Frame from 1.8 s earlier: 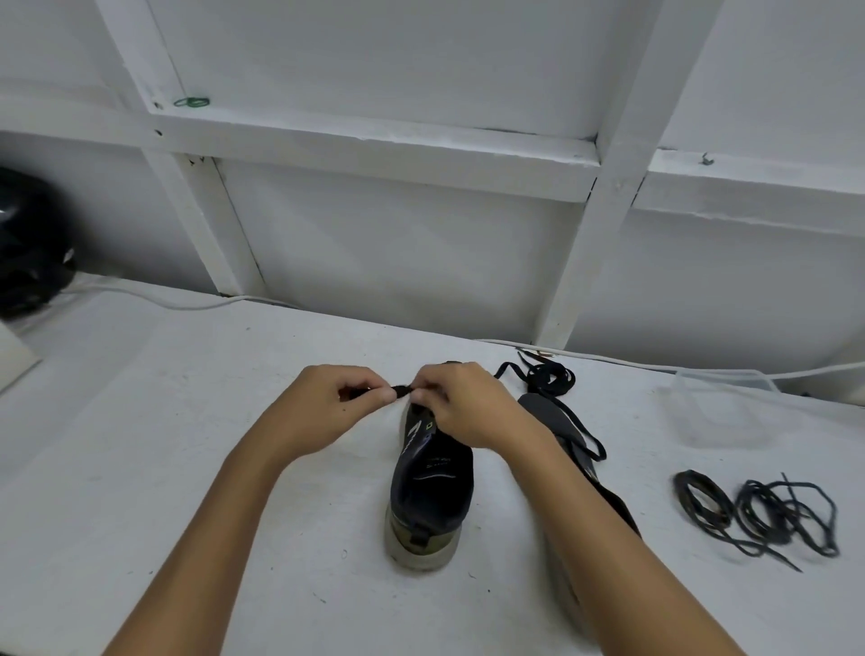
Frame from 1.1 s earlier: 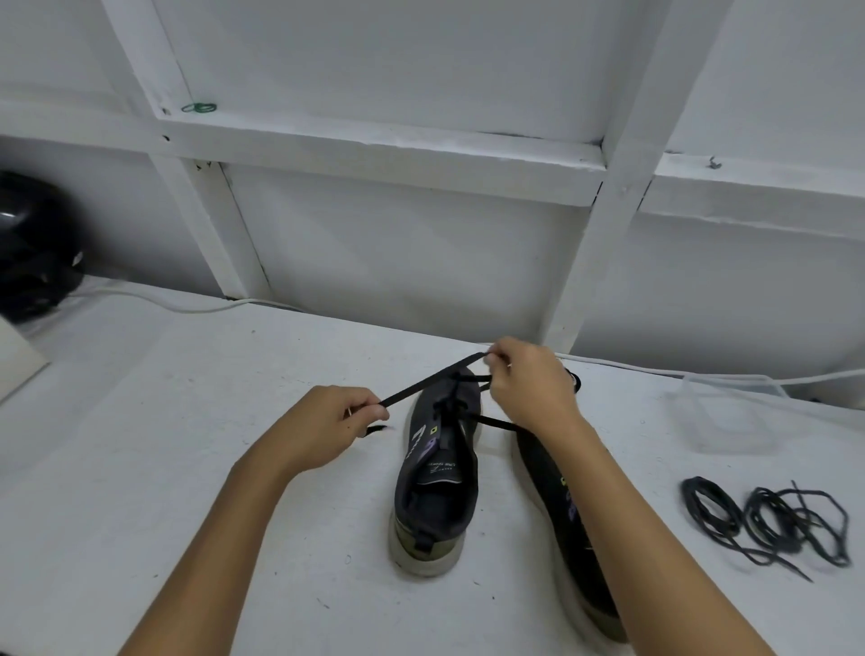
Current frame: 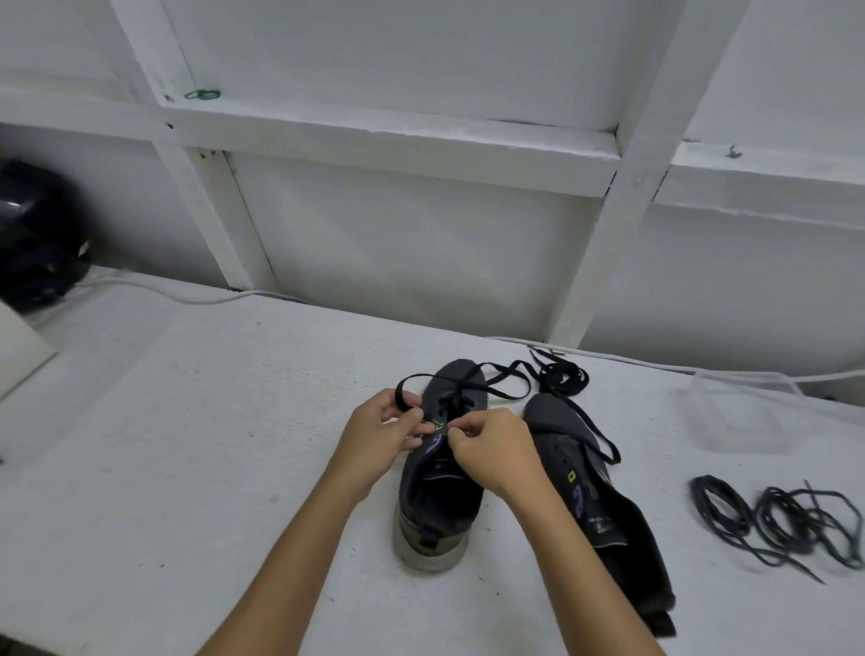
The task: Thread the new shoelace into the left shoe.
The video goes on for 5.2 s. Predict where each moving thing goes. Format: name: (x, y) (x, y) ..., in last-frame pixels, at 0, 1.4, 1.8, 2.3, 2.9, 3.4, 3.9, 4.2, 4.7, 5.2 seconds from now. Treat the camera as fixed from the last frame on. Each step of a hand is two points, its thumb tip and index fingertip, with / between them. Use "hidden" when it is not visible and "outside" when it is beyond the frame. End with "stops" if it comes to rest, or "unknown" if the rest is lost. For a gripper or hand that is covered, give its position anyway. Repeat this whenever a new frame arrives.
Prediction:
flat black shoelace: (453, 383) (458, 398) (456, 399) (455, 389) (434, 396) (452, 408) (447, 407) (472, 396) (466, 399) (482, 403)
left hand: (417, 412)/(419, 407) (434, 432)/(428, 407) (436, 430)/(433, 418) (415, 405)/(411, 397) (420, 423)/(401, 415) (428, 429)/(420, 445) (430, 426)/(432, 437) (426, 428)/(436, 427) (434, 428)/(441, 430) (434, 427)/(440, 434)
right hand: (453, 429)/(441, 428) (447, 420)/(442, 431) (465, 408)/(459, 416) (471, 415)/(463, 424) (472, 410)/(462, 415) (500, 380)/(492, 390) (469, 426)/(469, 439) (504, 378)/(501, 384) (502, 365)/(489, 382) (550, 358)/(549, 371)

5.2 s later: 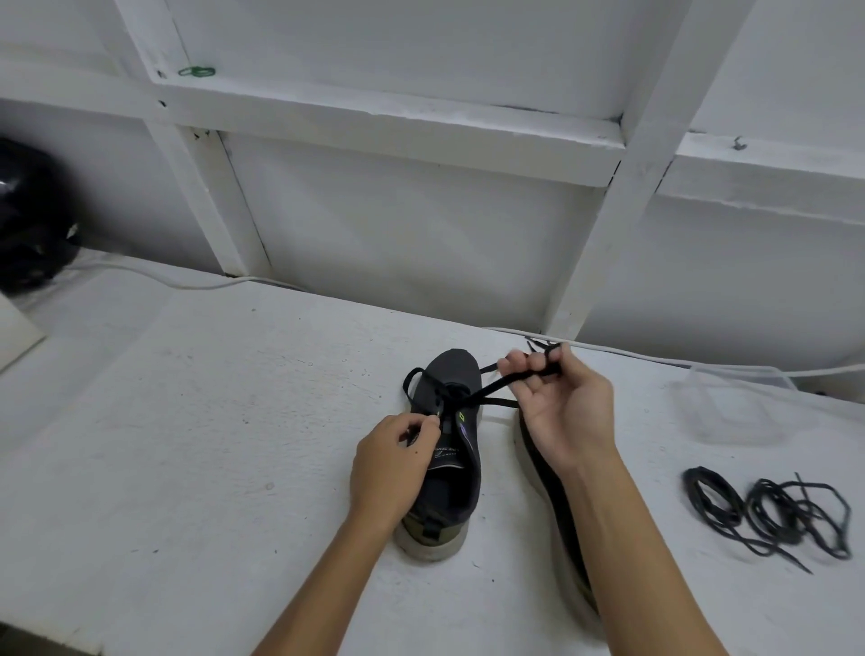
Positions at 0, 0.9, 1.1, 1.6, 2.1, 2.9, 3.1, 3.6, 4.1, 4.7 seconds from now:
flat black shoelace: (480, 392) (507, 363) (515, 373) (455, 405) (454, 406) (490, 367) (472, 360) (419, 413) (468, 391) (462, 359)
left hand: (431, 416)/(438, 423) (424, 415)/(432, 431) (424, 415)/(428, 442) (427, 415)/(431, 437) (427, 414)/(431, 437) (485, 401)/(474, 385) (445, 364)/(444, 355) (285, 431)/(265, 413) (453, 377)/(462, 373) (406, 357)/(410, 368)
right hand: (550, 348)/(549, 361) (600, 305)/(596, 313) (569, 312)/(582, 341) (462, 409)/(464, 416) (464, 407)/(475, 428) (497, 309)/(499, 348) (474, 319)/(490, 357) (520, 408)/(500, 403) (495, 406)/(495, 379) (549, 367)/(551, 384)

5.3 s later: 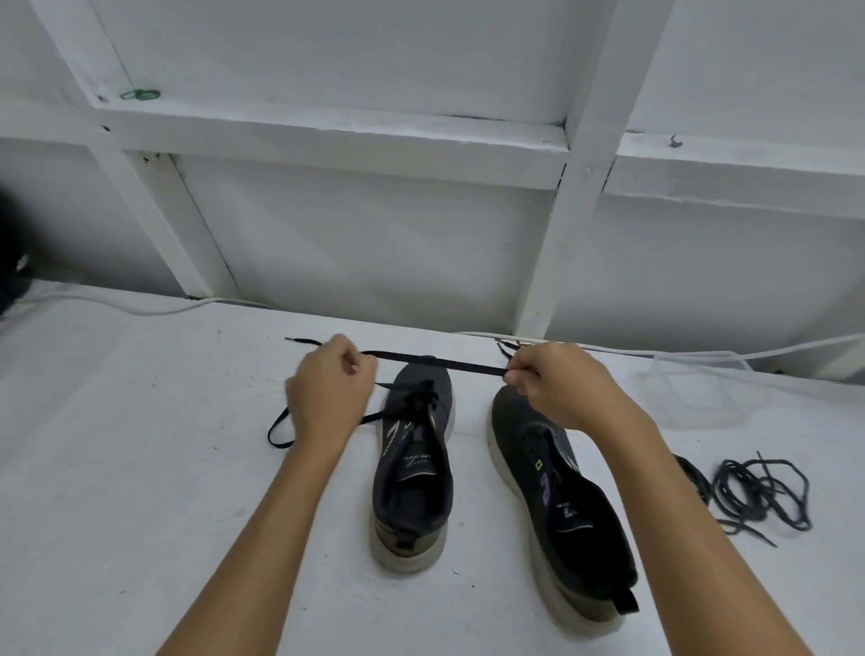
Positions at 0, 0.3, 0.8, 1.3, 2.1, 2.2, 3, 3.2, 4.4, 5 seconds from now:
flat black shoelace: (426, 361) (449, 374) (418, 366) (408, 382) (408, 386) (409, 386) (388, 400) (385, 401) (413, 400) (400, 397)
left hand: (357, 360)/(355, 372) (425, 372)/(431, 345) (353, 356)/(362, 361) (420, 418)/(425, 419) (429, 420)/(435, 413) (429, 421)/(436, 413) (367, 388)/(377, 397) (377, 403)/(388, 415) (411, 424)/(411, 420) (350, 394)/(341, 417)
right hand: (512, 370)/(504, 381) (474, 368)/(466, 378) (498, 384)/(484, 390) (458, 412)/(453, 413) (439, 417)/(437, 412) (437, 418)/(433, 414) (442, 410)/(433, 444) (419, 379)/(424, 382) (428, 434)/(418, 430) (442, 435)/(436, 420)

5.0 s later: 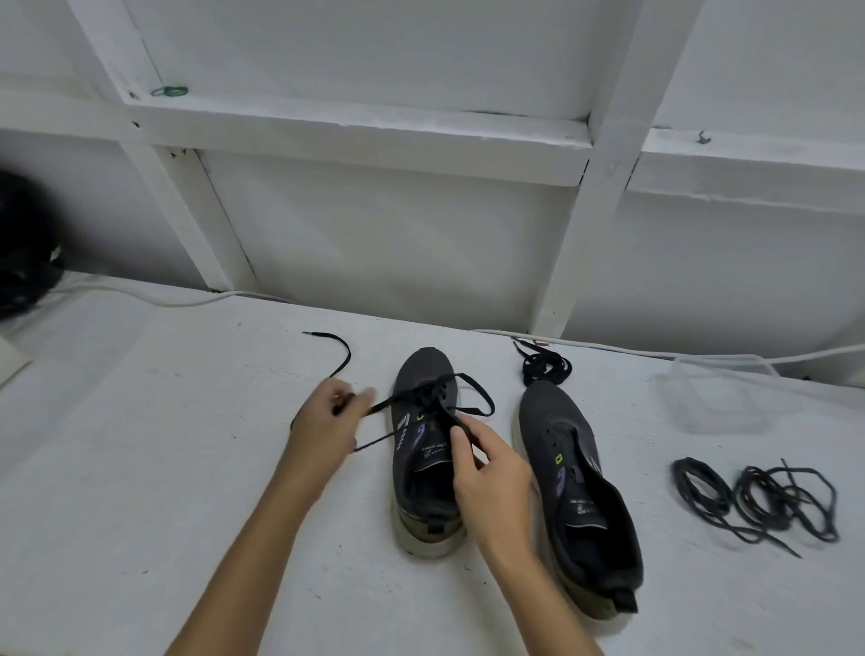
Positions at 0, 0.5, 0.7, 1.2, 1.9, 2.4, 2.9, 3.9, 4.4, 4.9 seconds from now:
flat black shoelace: (416, 392) (428, 395) (427, 393) (424, 402) (407, 394) (402, 388) (421, 382) (418, 344) (431, 389) (422, 391)
left hand: (367, 388)/(358, 410) (426, 419)/(426, 429) (410, 401)/(411, 415) (430, 420)/(420, 426) (389, 376)/(376, 397) (392, 346)/(397, 373) (381, 334)/(376, 335) (410, 333)/(430, 334) (365, 397)/(361, 420) (372, 399)/(370, 419)
right hand: (457, 431)/(451, 416) (458, 438)/(448, 415) (463, 438)/(439, 431) (463, 438)/(439, 447) (469, 440)/(472, 475) (461, 436)/(449, 465) (456, 339)/(439, 358) (410, 371)/(427, 394) (526, 352)/(520, 361) (481, 359)/(486, 337)

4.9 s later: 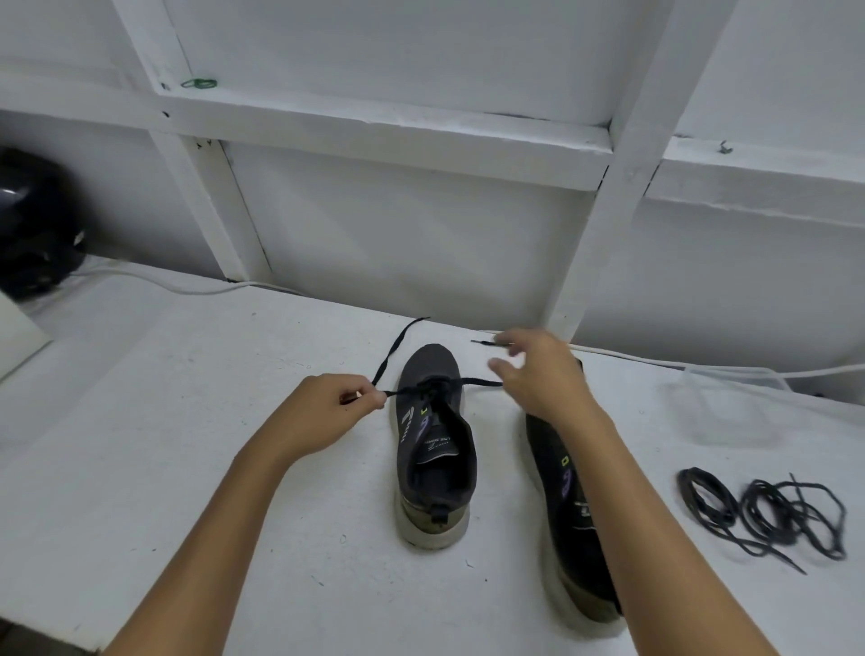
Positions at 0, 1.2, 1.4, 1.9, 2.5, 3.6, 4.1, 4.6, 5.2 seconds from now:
flat black shoelace: (432, 387) (428, 376) (434, 387) (429, 383) (430, 384) (434, 393) (436, 390) (461, 383) (438, 397)
left hand: (383, 392)/(380, 412) (363, 419)/(374, 434) (364, 441)/(368, 454) (402, 406)/(409, 401) (403, 406)/(400, 406) (405, 423)/(418, 434) (417, 418)/(423, 413) (416, 418)/(424, 411) (416, 420)/(424, 423)
right hand: (492, 359)/(497, 337) (484, 345)/(471, 348) (495, 351)/(486, 352) (453, 410)/(437, 411) (420, 414)/(415, 419) (448, 396)/(442, 410) (429, 412)/(439, 417) (510, 339)/(504, 344) (444, 414)/(438, 413)

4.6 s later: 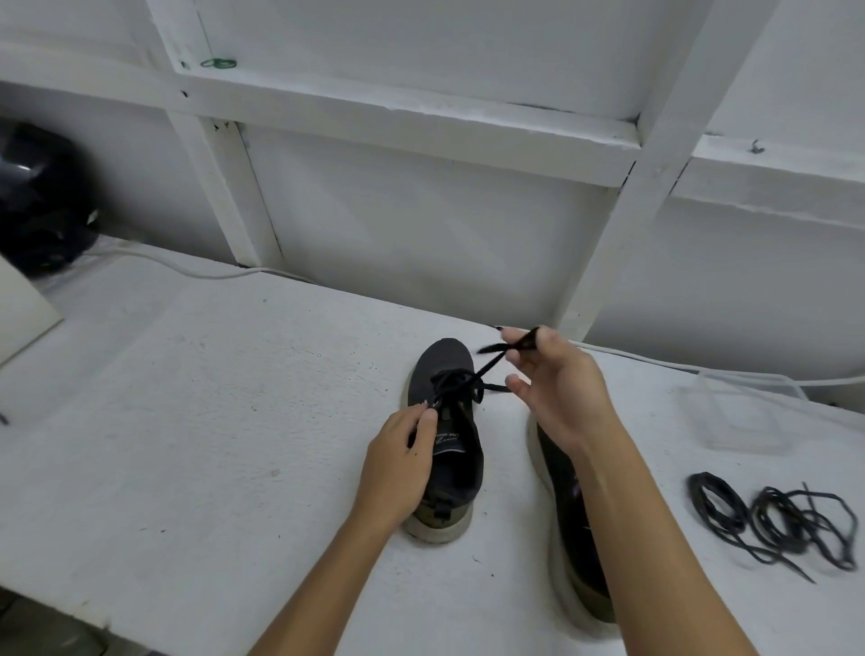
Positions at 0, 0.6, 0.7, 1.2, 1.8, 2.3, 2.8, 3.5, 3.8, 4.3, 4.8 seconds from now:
flat black shoelace: (476, 377) (450, 391) (450, 391) (503, 372) (475, 386) (461, 381) (419, 387) (490, 382) (496, 384) (485, 363) (508, 396)
left hand: (427, 411)/(435, 404) (428, 413)/(434, 416) (431, 413)/(435, 415) (431, 412)/(436, 403) (431, 411)/(435, 402) (442, 416)/(441, 387) (328, 388)/(338, 390) (476, 381)/(480, 379) (498, 399)/(498, 367) (435, 377)/(433, 324) (524, 391)/(530, 393)
right hand: (527, 335)/(522, 340) (456, 408)/(450, 407) (464, 401)/(459, 402) (584, 315)/(578, 326) (487, 359)/(489, 394) (471, 354)/(463, 373) (496, 396)/(471, 377) (509, 362)/(506, 359) (520, 361)/(524, 356) (556, 374)/(560, 397) (520, 380)/(535, 408)

